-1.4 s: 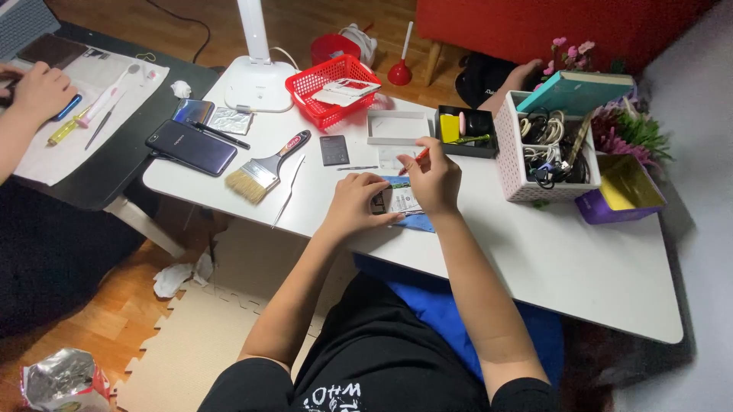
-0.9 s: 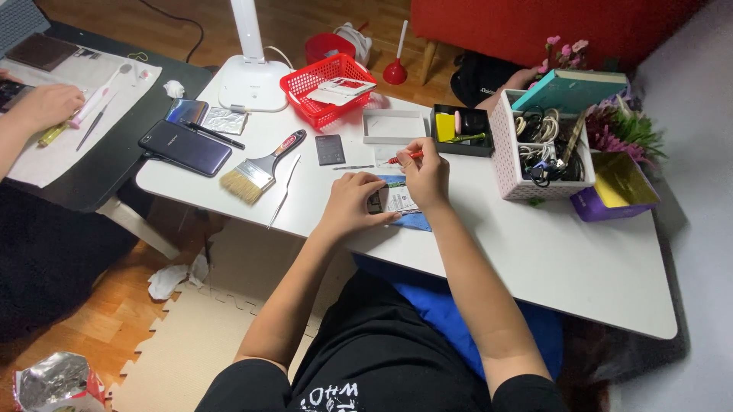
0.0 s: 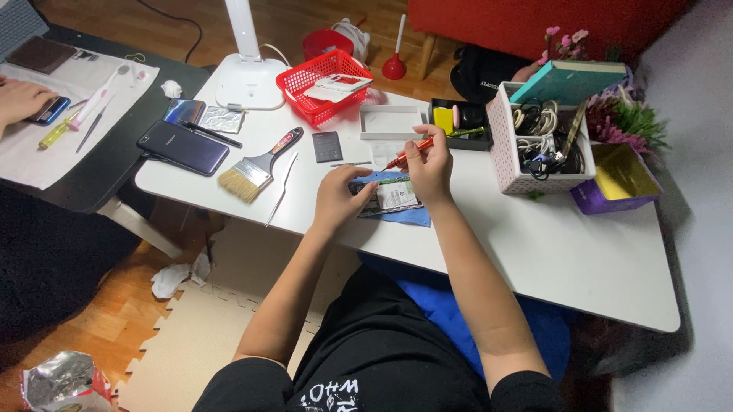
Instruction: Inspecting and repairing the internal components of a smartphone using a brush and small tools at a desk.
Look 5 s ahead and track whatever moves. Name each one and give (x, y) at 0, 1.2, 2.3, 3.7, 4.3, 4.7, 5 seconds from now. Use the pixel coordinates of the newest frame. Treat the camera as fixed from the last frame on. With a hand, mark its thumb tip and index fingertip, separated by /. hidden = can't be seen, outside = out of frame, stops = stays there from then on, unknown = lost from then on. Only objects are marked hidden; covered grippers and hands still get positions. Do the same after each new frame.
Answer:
red precision screwdriver: (410, 152) (408, 154) (411, 154) (397, 160) (395, 161) stops
left hand: (377, 185)/(371, 172) (379, 183)/(376, 181) (381, 185)/(379, 179) (373, 211)/(360, 186) stops
right hand: (410, 140)/(415, 131) (405, 143)/(408, 133) (408, 144)/(410, 133) (398, 148)/(396, 131) (395, 148)/(393, 131) (394, 150)/(391, 132) (389, 151)/(389, 126)

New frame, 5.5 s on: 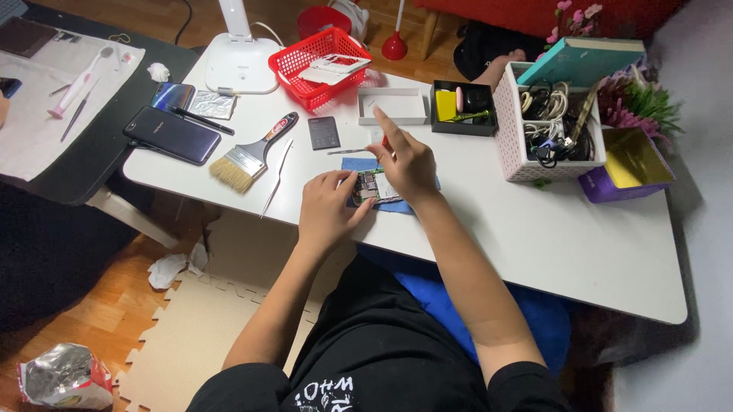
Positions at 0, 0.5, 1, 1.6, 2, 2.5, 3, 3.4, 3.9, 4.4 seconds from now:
red precision screwdriver: (387, 144) (389, 145) (388, 139) (385, 142) (386, 141) (389, 143) (398, 140) (413, 138) (431, 129) (426, 129)
opened smartphone with exposed circuit board: (378, 187) (378, 186) (378, 186) (378, 186) (378, 186) (377, 187) (377, 187) (383, 185) (390, 184) (396, 179)
left hand: (370, 201)/(357, 175) (369, 201)/(356, 174) (369, 200)/(356, 175) (369, 200)/(357, 175) (370, 200)/(356, 175) (370, 200)/(357, 175) (363, 191)/(356, 175) (362, 194)/(358, 173) (363, 192)/(362, 176) (365, 179)/(369, 166)
right hand: (370, 146)/(377, 111) (369, 145)/(377, 114) (374, 136)/(377, 106) (377, 140)/(376, 113) (379, 140)/(380, 113) (371, 147)/(383, 119) (385, 137)/(399, 112) (406, 131)/(414, 111) (428, 116)/(448, 97) (423, 118)/(434, 116)

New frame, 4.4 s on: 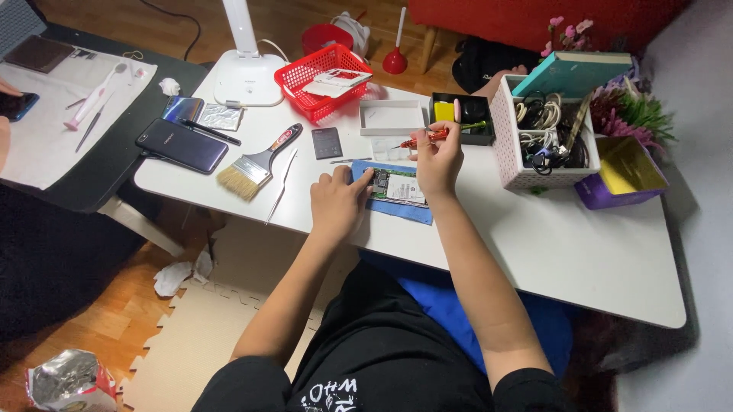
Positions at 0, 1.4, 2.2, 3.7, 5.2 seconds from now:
left hand: (366, 187)/(370, 174) (394, 149)/(394, 150) (394, 152)/(395, 149) (400, 153)/(403, 143) (403, 145)/(405, 142)
right hand: (422, 127)/(432, 126) (435, 129)/(439, 127) (430, 132)/(434, 129) (435, 122)/(440, 114) (434, 121)/(439, 113)

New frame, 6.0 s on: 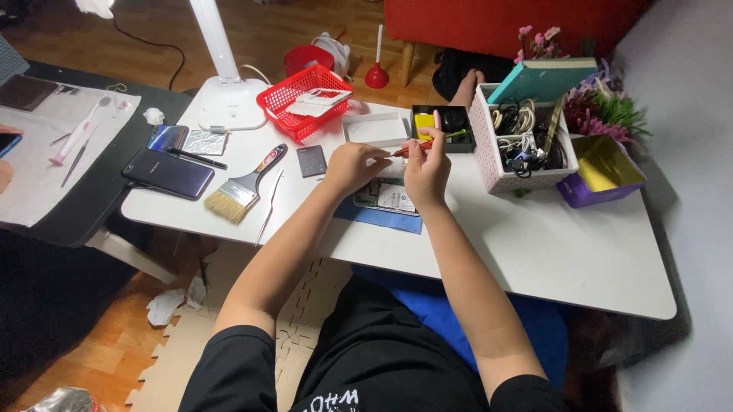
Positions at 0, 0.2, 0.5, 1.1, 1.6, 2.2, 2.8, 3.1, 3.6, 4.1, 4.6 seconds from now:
red precision screwdriver: (413, 149) (413, 149) (414, 148) (413, 148) (413, 147) (412, 145) (413, 145) (421, 142) (409, 146) (393, 152) (392, 149)
left hand: (385, 161)/(389, 154) (386, 161)/(388, 154) (382, 165)/(385, 150) (381, 166)/(384, 152) (382, 165)/(383, 153) (381, 163)/(383, 151) (383, 157)/(385, 153) (387, 146)/(384, 142) (374, 128)/(375, 130) (364, 123)/(364, 125) (367, 124)/(366, 125)
right hand: (414, 139)/(420, 130) (412, 135)/(418, 126) (415, 134)/(419, 126) (417, 139)/(422, 131) (414, 140)/(418, 131) (415, 138)/(421, 129) (413, 134)/(421, 125) (424, 133)/(436, 124) (406, 133)/(419, 136) (384, 147)/(388, 144) (389, 144)/(390, 142)

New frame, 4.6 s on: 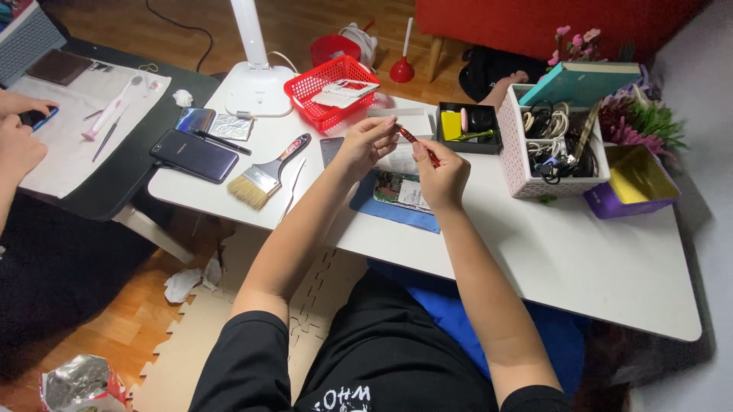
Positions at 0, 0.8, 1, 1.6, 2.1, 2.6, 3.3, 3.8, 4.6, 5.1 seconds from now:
red precision screwdriver: (418, 145) (422, 142) (436, 134) (453, 144) (447, 145) (451, 147) (448, 146) (448, 147) (424, 151) (401, 158)
left hand: (394, 119)/(392, 120) (387, 111)/(394, 113) (391, 118)/(399, 125) (403, 136)/(407, 153) (405, 134)/(400, 154) (414, 148)/(405, 166) (414, 150)/(413, 167) (416, 150)/(412, 169) (365, 155)/(367, 162) (377, 223)/(373, 196)
right hand: (416, 141)/(416, 138) (419, 139)/(419, 135) (436, 137)/(436, 131) (462, 138)/(454, 137) (451, 141)/(447, 138) (463, 143)/(455, 137) (459, 142)/(451, 137) (456, 143)/(449, 138) (428, 144)/(422, 151) (398, 151)/(400, 160)

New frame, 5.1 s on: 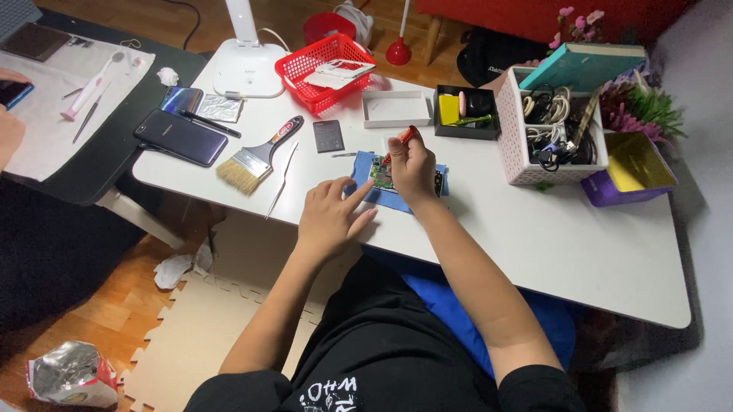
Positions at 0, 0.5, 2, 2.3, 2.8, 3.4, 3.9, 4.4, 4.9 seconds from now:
red precision screwdriver: (399, 144) (397, 145) (385, 140) (382, 137) (388, 143) (384, 140) stops
left hand: (373, 211)/(369, 183) (375, 213)/(370, 185) (373, 144)/(369, 114) (383, 137)/(385, 131) (389, 131)/(383, 136) (382, 137)/(378, 138) stops
right hand: (395, 137)/(397, 146) (392, 140)/(396, 149) (370, 142)/(379, 155) (367, 145)/(378, 156) (374, 156)/(379, 159) (367, 150)/(363, 157) (371, 157)/(369, 158) stops

